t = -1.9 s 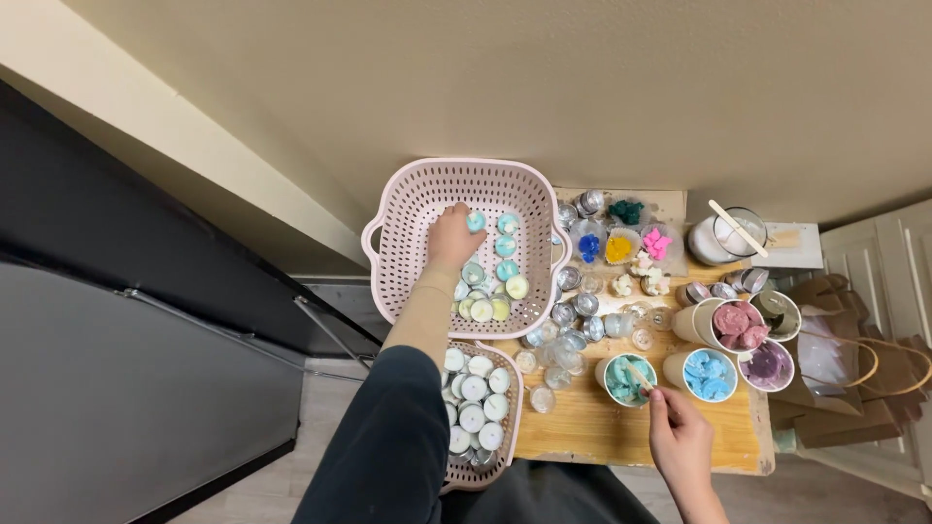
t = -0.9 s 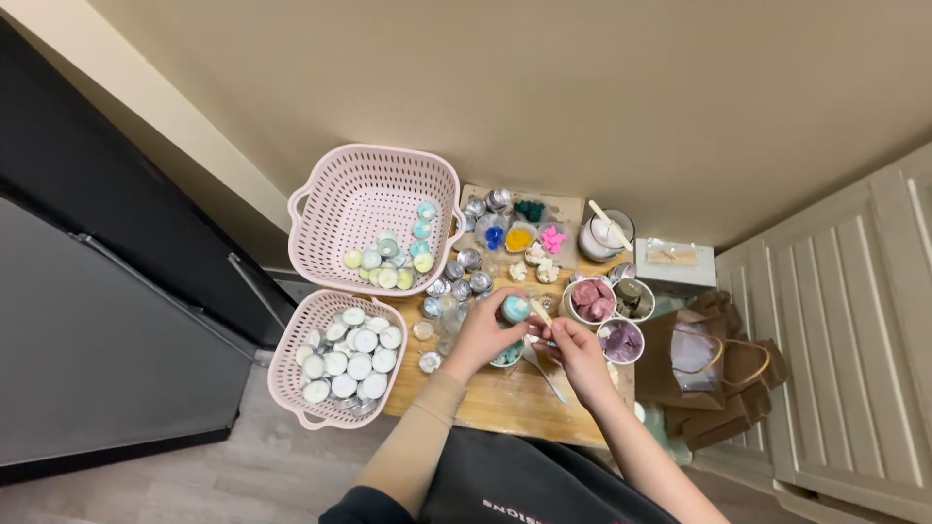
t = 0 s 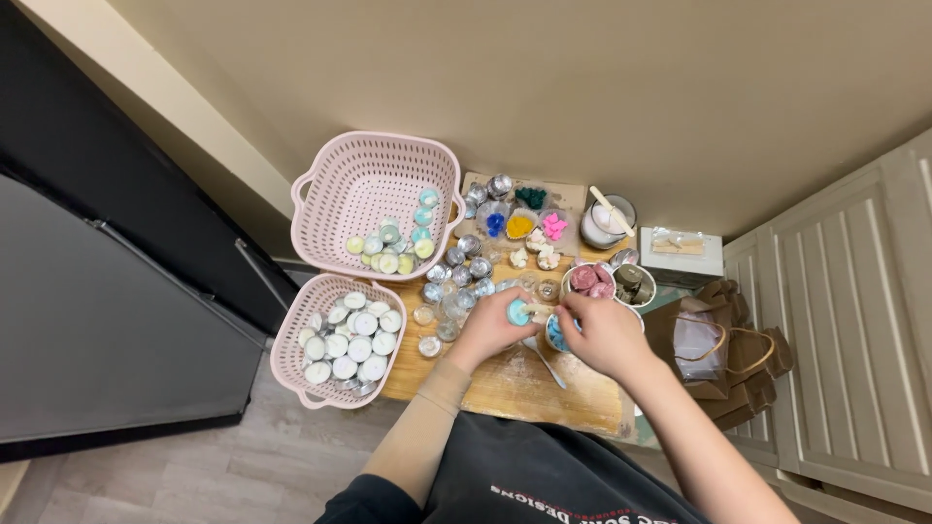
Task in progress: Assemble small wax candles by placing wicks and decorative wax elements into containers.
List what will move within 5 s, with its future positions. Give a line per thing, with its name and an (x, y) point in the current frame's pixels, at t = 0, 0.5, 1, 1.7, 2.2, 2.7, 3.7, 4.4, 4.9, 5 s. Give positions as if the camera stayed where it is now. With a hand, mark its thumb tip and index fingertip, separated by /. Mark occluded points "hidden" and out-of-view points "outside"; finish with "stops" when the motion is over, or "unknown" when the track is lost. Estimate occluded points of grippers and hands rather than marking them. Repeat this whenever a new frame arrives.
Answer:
wooden craft stick: (542, 309) (538, 321) (532, 326) (535, 330) (534, 334) (532, 329) (532, 326) (526, 332) (508, 326) (505, 317)
clear tealight cup with teal wax: (518, 311) (519, 316) (523, 320) (522, 324) (521, 326) (520, 324) hidden (486, 325) (490, 332) (496, 328)
left hand: (539, 327)/(529, 304) (540, 331)/(532, 312) (539, 333)/(537, 318) (534, 334)/(534, 319) (537, 332)/(534, 320) (538, 320)/(529, 314) (482, 321)/(491, 309) (500, 343)/(498, 312) stops
right hand: (558, 312)/(566, 318) (552, 324)/(561, 331) (539, 323)/(555, 337) (540, 328)/(553, 341) (539, 325)/(553, 348) (536, 323)/(543, 345) (537, 327)/(539, 331) (535, 337)/(536, 341) (521, 334)/(522, 330) (516, 324)/(521, 320)

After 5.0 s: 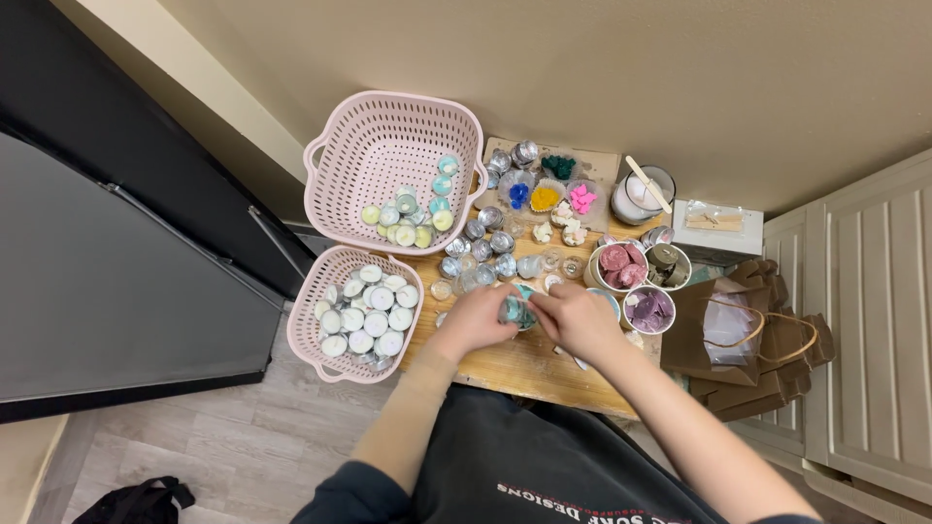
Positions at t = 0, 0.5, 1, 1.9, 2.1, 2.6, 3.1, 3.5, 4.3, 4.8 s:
wooden craft stick: (520, 300) (522, 290) (527, 285) (531, 282) (531, 283) (539, 296) (556, 341) (561, 345) (548, 209) (566, 207)
clear tealight cup with teal wax: (510, 310) (511, 298) hidden hidden hidden (484, 289) (475, 290) (468, 294) (440, 310) (444, 297)
left hand: (514, 325)/(518, 298) (512, 308)/(519, 288) (509, 296)/(520, 288) (503, 286)/(514, 276) (499, 280)/(507, 274) (497, 303)/(488, 281) (497, 302)/(485, 283) (488, 308)/(478, 289) (462, 321)/(452, 304) (461, 314)/(449, 288)
right hand: (531, 308)/(536, 304) (548, 302)/(537, 291) (543, 299)/(535, 290) (541, 305)/(536, 298) (546, 306)/(543, 298) (535, 308)/(548, 315) (554, 358)/(564, 359) (554, 369)/(568, 366) (557, 237)/(559, 229) (557, 230)/(569, 222)

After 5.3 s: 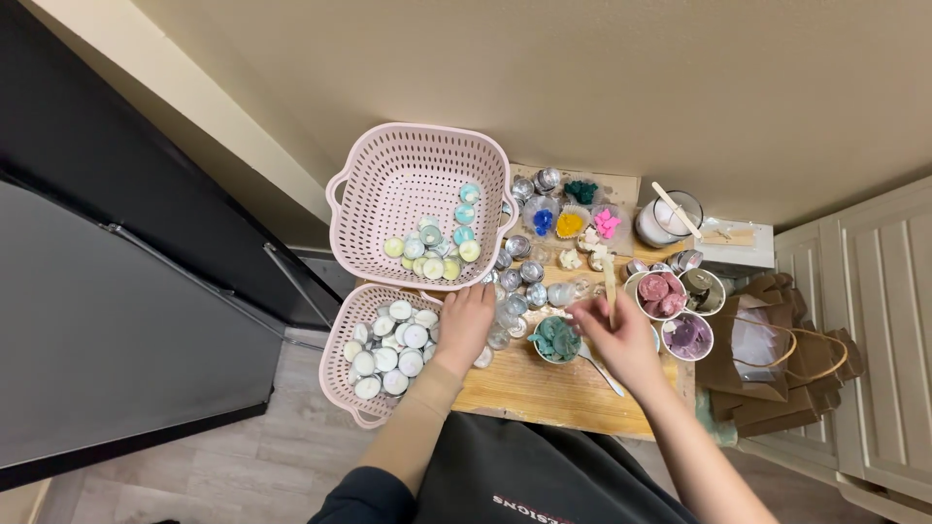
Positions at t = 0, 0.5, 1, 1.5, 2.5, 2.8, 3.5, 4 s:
wooden craft stick: (610, 288) (599, 316) (603, 317) (602, 331) (582, 302) (575, 320) (572, 338) (560, 338)
clear tealight cup with teal wax: (465, 214) (465, 214) (465, 214) (463, 206) (545, 310) (543, 318) (556, 335) (554, 336)
left hand: (482, 309)/(488, 289) (482, 307)/(489, 283) (437, 233)/(434, 222) (468, 223)/(453, 207) (554, 328)/(557, 298) (564, 327)/(558, 302) (568, 339)/(566, 328) (568, 338)/(564, 326)
right hand: (582, 313)/(602, 318) (576, 334)/(592, 338) (579, 332)/(592, 337) (575, 344)/(587, 352) (593, 312)/(586, 333) (595, 332)/(597, 336) (578, 338)/(587, 346) (567, 333)/(582, 358)

